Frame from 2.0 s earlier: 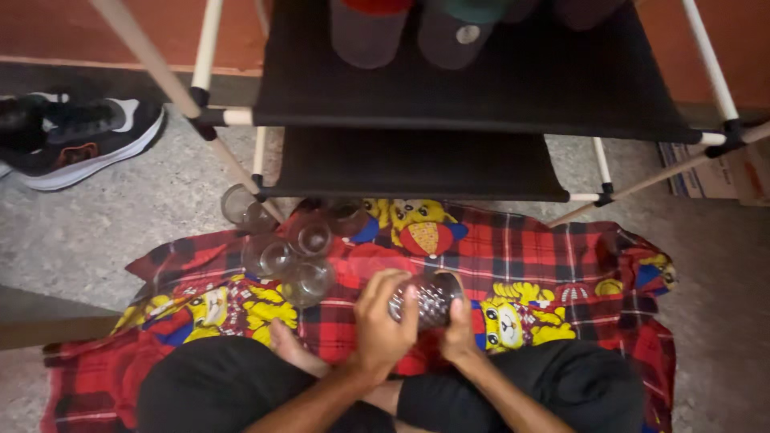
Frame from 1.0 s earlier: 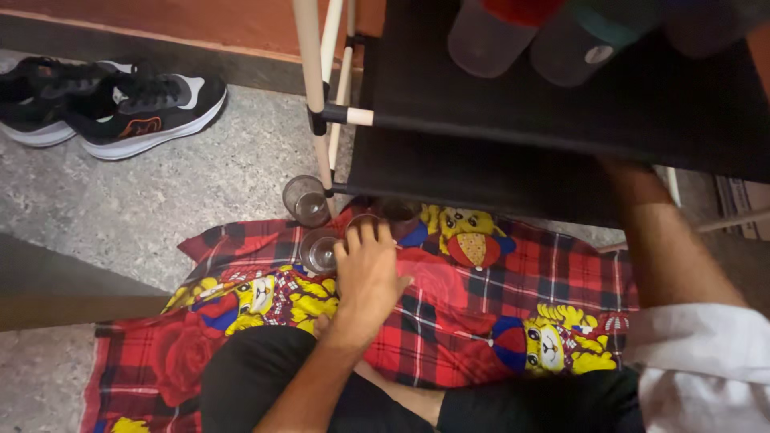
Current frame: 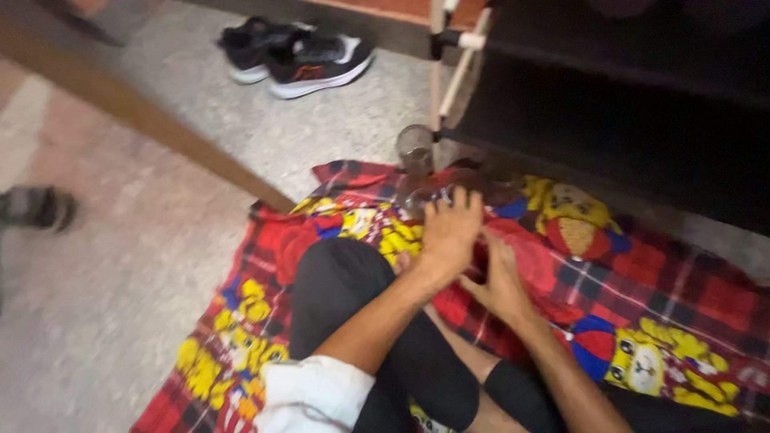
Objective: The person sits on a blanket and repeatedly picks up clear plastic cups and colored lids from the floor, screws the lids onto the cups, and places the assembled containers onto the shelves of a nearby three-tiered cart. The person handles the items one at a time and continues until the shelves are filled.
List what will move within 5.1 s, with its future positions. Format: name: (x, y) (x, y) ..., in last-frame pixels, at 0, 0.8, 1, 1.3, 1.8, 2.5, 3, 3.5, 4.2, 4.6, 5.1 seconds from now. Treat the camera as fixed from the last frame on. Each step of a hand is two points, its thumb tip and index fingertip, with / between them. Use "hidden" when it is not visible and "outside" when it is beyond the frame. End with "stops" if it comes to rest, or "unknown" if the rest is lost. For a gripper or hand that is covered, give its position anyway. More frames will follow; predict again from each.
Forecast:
clear textured plastic jar: hidden (532, 229) (528, 232) (520, 245) (518, 256) (507, 272) (512, 282) (514, 271) (534, 293) (549, 301) (536, 303)
round smoky jar lid: hidden (448, 226) (457, 235) (490, 251) (506, 249) hidden hidden hidden (572, 296) (579, 300) (577, 308)
left hand: (461, 243)/(473, 196) (465, 251)/(465, 245) (473, 261)/(472, 250) (499, 259)/(484, 248) (517, 246)/(508, 241) (507, 245)/(495, 234) (516, 249)/(509, 235) (509, 247)/(497, 239) (519, 257)/(524, 265) (551, 281)/(553, 259) (530, 259)/(540, 274)
right hand: (462, 277)/(484, 230) (505, 250)/(547, 218) (505, 256)/(546, 218) (500, 278)/(530, 230) (510, 294)/(554, 232) (509, 281)/(518, 251) (496, 292)/(512, 264) (496, 281)/(509, 255) (574, 292)/(566, 269) (614, 285)/(563, 268) (586, 316)/(576, 270)

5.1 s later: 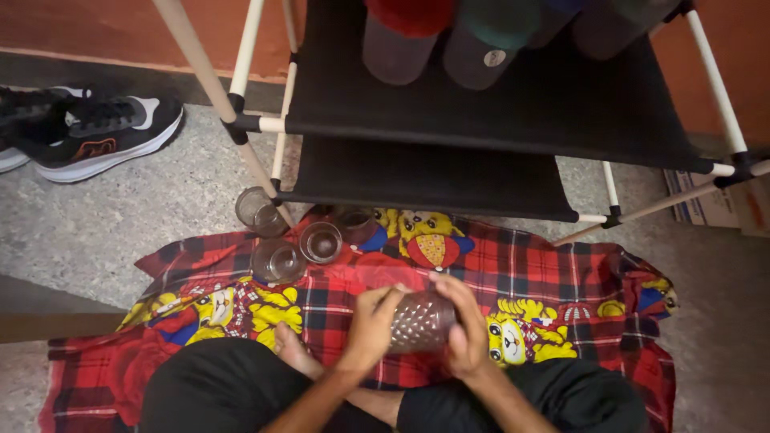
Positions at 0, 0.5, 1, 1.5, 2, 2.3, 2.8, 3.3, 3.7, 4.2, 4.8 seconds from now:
clear textured plastic jar: (419, 322) (433, 285) (428, 164) (360, 145) stops
clear textured plastic jar: (355, 223) (355, 223) (355, 223) (355, 223) (355, 223) (355, 223) (377, 232) (419, 310) (420, 303) (417, 300) (412, 307)
round smoky jar lid: (449, 320) (464, 284) (462, 170) hidden hidden hidden hidden hidden hidden hidden hidden
left hand: (402, 286)/(414, 295) (425, 292)/(405, 249) (412, 312)/(394, 285) (409, 326)/(395, 301) (404, 327)/(392, 301) (402, 331)/(391, 306) (391, 317)/(376, 298) (428, 337)/(424, 267) (413, 333)/(421, 273) (411, 331)/(418, 271) (405, 335)/(418, 280)
right hand: (455, 330)/(439, 288) (470, 277)/(456, 262) (426, 181)/(458, 142) (359, 132)/(375, 111) (406, 233)/(409, 230) (368, 250)/(389, 220) (381, 255)/(398, 213) (427, 334)/(448, 260) (434, 336)/(435, 278) (436, 336)/(425, 291) (417, 321)/(421, 280)

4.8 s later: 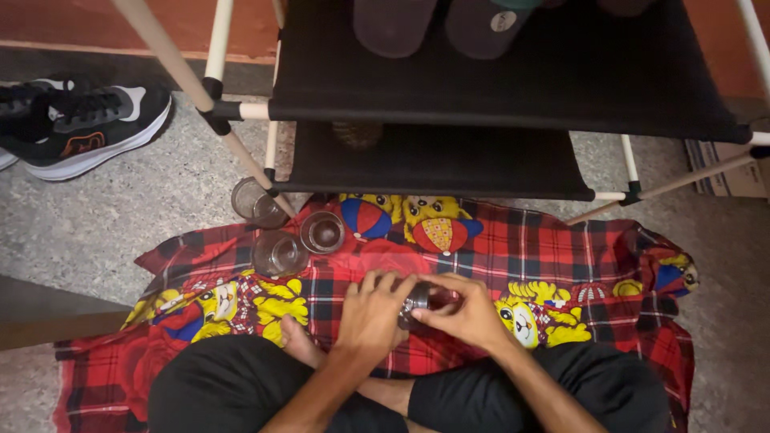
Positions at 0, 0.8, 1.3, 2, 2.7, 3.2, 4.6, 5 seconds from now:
clear textured plastic jar: (407, 304) (421, 298) (415, 296) (406, 306) (406, 306) (411, 301) (442, 170) (431, 149)
round smoky jar lid: (427, 302) (442, 296) (436, 292) (425, 305) (425, 305) (431, 298) (469, 185) hidden
left hand: (404, 330)/(414, 275) (407, 318)/(416, 267) (411, 321)/(411, 262) (407, 327)/(410, 265) (405, 328)/(411, 266) (408, 322)/(413, 274) (339, 274)/(292, 212) (305, 296)/(260, 242)
right hand: (415, 316)/(418, 274) (453, 274)/(425, 322) (427, 308)/(428, 262) (427, 333)/(417, 280) (430, 330)/(420, 280) (426, 320)/(422, 272) (440, 202)/(485, 152) (418, 119)/(429, 91)

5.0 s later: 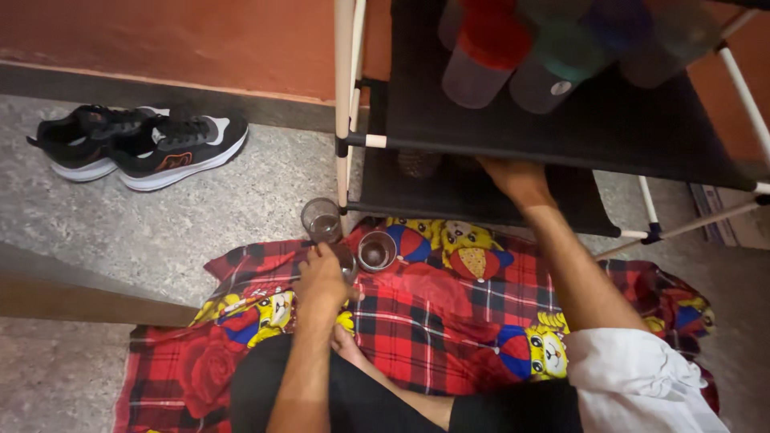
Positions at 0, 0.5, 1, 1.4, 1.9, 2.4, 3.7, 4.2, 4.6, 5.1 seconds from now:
clear textured plastic jar: (485, 175) (473, 157) stops
clear textured plastic jar: (377, 250) (377, 250) (394, 249) (452, 289) (459, 300) (463, 304) (464, 290) (464, 288) (462, 291) (472, 291)
round smoky jar lid: hidden hidden hidden (480, 292) (474, 301) (477, 308) (489, 293) (487, 291) (485, 293) (497, 293)
left hand: (361, 299)/(323, 247) (377, 273)/(356, 236) (387, 266)/(381, 223) (443, 318)/(446, 265) (458, 322)/(462, 273) (466, 332)/(476, 286) (460, 317)/(469, 266) (462, 316)/(470, 262) (462, 318)/(468, 265) (472, 313)/(481, 265)
right hand: (474, 149)/(486, 127) (390, 274)/(407, 236) (384, 266)/(391, 228) (472, 314)/(477, 263) (474, 324)/(466, 281) (480, 281)/(478, 306) (478, 312)/(478, 266) (483, 318)/(481, 272) (481, 324)/(478, 274) (481, 298)/(479, 266)

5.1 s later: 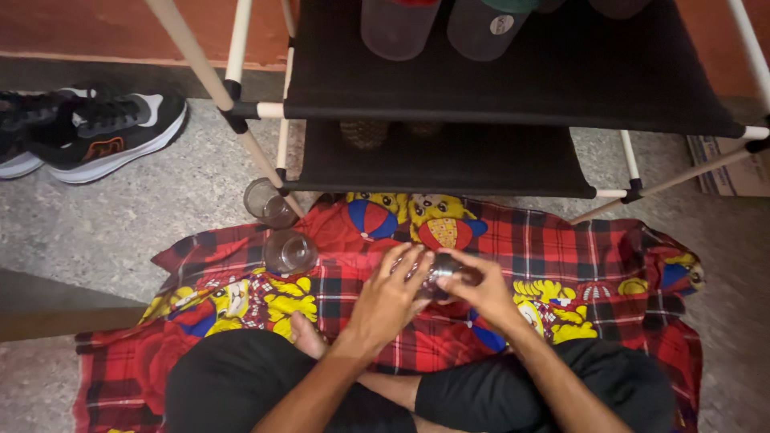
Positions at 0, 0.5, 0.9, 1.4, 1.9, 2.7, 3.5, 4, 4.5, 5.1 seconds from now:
clear textured plastic jar: (431, 275) (424, 296) (425, 293) (500, 179) (491, 157) (478, 127) stops
clear textured plastic jar: (290, 253) (290, 253) (290, 253) (290, 253) (294, 250) (256, 258) (421, 289) (419, 283) (420, 283) (427, 266)
round smoky jar lid: (456, 277) (453, 294) (454, 290) (525, 203) hidden hidden hidden hidden hidden hidden
round smoky jar lid: hidden hidden hidden hidden hidden (297, 255) (452, 295) (445, 285) (439, 285) (464, 271)
left hand: (427, 301)/(432, 249) (403, 262)/(414, 271) (419, 280)/(412, 266) (416, 265)/(389, 225) (306, 282)/(265, 229) (260, 286)/(223, 247) (419, 315)/(419, 265) (421, 313)/(417, 254) (422, 310)/(419, 255) (441, 281)/(412, 225)
right hand: (438, 284)/(438, 248) (447, 302)/(450, 266) (460, 274)/(446, 270) (499, 222)/(553, 176) (488, 125)/(506, 99) (297, 276)/(306, 227) (444, 317)/(443, 270) (440, 311)/(433, 263) (436, 312)/(429, 264) (452, 293)/(459, 247)

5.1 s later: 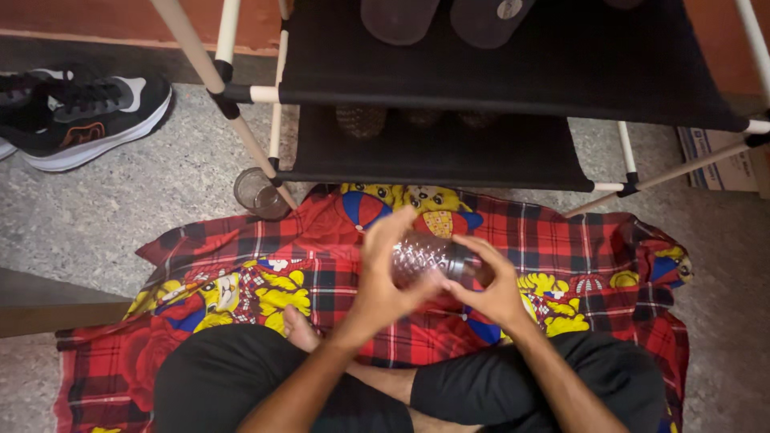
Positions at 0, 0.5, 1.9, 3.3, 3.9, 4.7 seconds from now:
clear textured plastic jar: (421, 260) (434, 296) (488, 185) (457, 144) stops
clear textured plastic jar: (259, 192) (259, 192) (257, 190) (117, 174) (359, 262) (423, 274)
round smoky jar lid: (458, 265) (468, 294) (516, 210) hidden hidden hidden
left hand: (436, 275)/(407, 218) (400, 274)/(418, 278) (277, 204)/(238, 181) (169, 171)/(76, 171) (355, 290)/(363, 237) (402, 301)/(423, 245)
right hand: (447, 287)/(454, 241) (479, 284)/(457, 261) (491, 231)/(542, 203) (261, 208)/(264, 174) (441, 300)/(452, 250) (436, 298)/(428, 249)

